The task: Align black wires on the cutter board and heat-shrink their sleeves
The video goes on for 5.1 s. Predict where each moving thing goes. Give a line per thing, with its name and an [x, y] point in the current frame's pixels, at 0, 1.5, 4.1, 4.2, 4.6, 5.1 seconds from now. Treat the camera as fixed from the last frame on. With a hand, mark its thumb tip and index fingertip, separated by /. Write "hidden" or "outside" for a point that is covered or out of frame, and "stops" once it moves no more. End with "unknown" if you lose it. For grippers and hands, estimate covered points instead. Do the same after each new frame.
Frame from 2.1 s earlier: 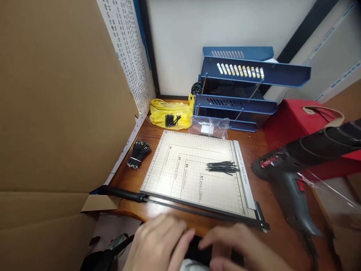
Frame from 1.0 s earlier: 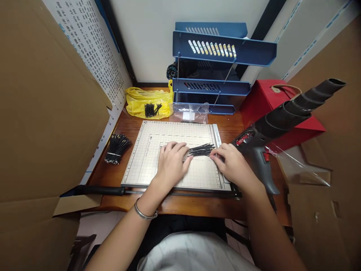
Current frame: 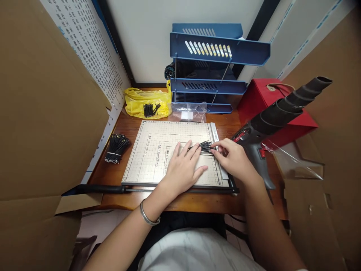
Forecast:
left hand: [207, 166]/[201, 148] [214, 167]/[205, 148] [211, 164]/[204, 148] [210, 160]/[204, 146] [214, 164]/[207, 148] [213, 164]/[207, 148]
right hand: [213, 150]/[211, 149] [212, 144]/[212, 130] unknown

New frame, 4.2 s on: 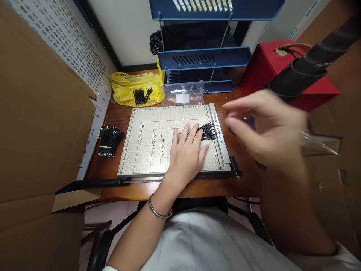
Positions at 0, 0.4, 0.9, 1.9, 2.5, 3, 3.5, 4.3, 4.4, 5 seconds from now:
left hand: [209, 144]/[202, 129] [214, 148]/[206, 132] [213, 148]/[206, 132] [198, 139]/[200, 141] [199, 142]/[201, 143] [207, 139]/[206, 138] [200, 130]/[201, 130] [200, 123]/[201, 127] stops
right hand: [224, 122]/[218, 118] [218, 128]/[216, 130] [216, 130]/[216, 133] [212, 137]/[209, 141] [209, 140]/[207, 144] [218, 132]/[214, 133] [217, 128]/[214, 128] [213, 122]/[209, 123] stops

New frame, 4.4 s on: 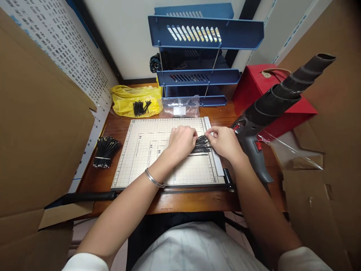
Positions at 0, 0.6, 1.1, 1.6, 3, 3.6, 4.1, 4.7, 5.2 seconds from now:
small bunch of black wires: hidden hidden hidden hidden hidden hidden [199, 138] [203, 139] [172, 124]
left hand: [196, 136]/[196, 139] [196, 136]/[196, 139] [197, 136]/[197, 141] [198, 134]/[199, 139] [200, 139]/[200, 140] [208, 153]/[204, 141] [196, 141]/[193, 138] [192, 139]/[194, 140] [166, 130]/[166, 132]
right hand: [208, 135]/[205, 136] [206, 133]/[204, 135] [204, 134]/[204, 136] [206, 132]/[205, 135] [208, 138]/[206, 139] [212, 143]/[208, 143] [213, 143]/[211, 144] [219, 147]/[218, 150] [219, 147]/[217, 150]

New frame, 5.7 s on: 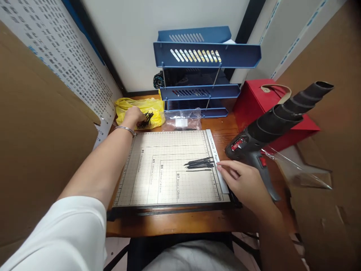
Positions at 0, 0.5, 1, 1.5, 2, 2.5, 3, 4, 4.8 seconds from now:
bunch of black wires: [200, 164] [203, 163] [204, 163] [207, 169] [207, 170] [207, 169] stops
small bunch of black wires: [162, 130] [149, 121] [149, 121] hidden hidden hidden hidden hidden hidden
right hand: [220, 168]/[217, 167] [213, 175]/[208, 166] [214, 172]/[210, 159] [222, 176]/[215, 161] [223, 177]/[217, 163] [222, 177]/[220, 158] [222, 176]/[220, 158] [221, 178]/[219, 159] [221, 180]/[219, 158]

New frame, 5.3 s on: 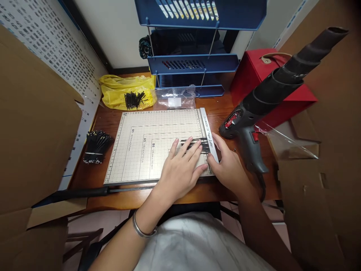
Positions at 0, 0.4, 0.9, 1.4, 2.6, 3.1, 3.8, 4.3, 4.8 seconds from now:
left hand: [207, 165]/[203, 146] [209, 161]/[203, 141] [212, 157]/[204, 140] [200, 162]/[194, 142] [205, 158]/[200, 139] [205, 159]/[200, 140] [205, 162]/[201, 144] stops
right hand: [210, 154]/[209, 133] [209, 153]/[210, 134] [209, 154]/[209, 135] [209, 152]/[209, 134] [207, 149]/[202, 138] [206, 158]/[202, 144] stops

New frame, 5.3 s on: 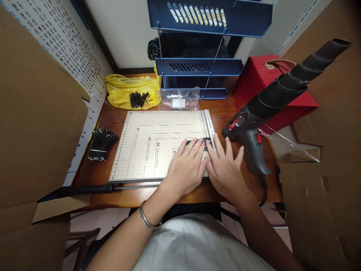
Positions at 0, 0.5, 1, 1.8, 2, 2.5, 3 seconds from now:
left hand: [207, 160]/[206, 143] [206, 161]/[205, 143] [205, 150]/[202, 134] [204, 154]/[201, 135] [193, 155]/[193, 138] [192, 156]/[187, 141] [184, 143]/[185, 146]
right hand: [209, 158]/[206, 142] [206, 133]/[213, 126] [207, 134]/[212, 125] [194, 153]/[201, 135] stops

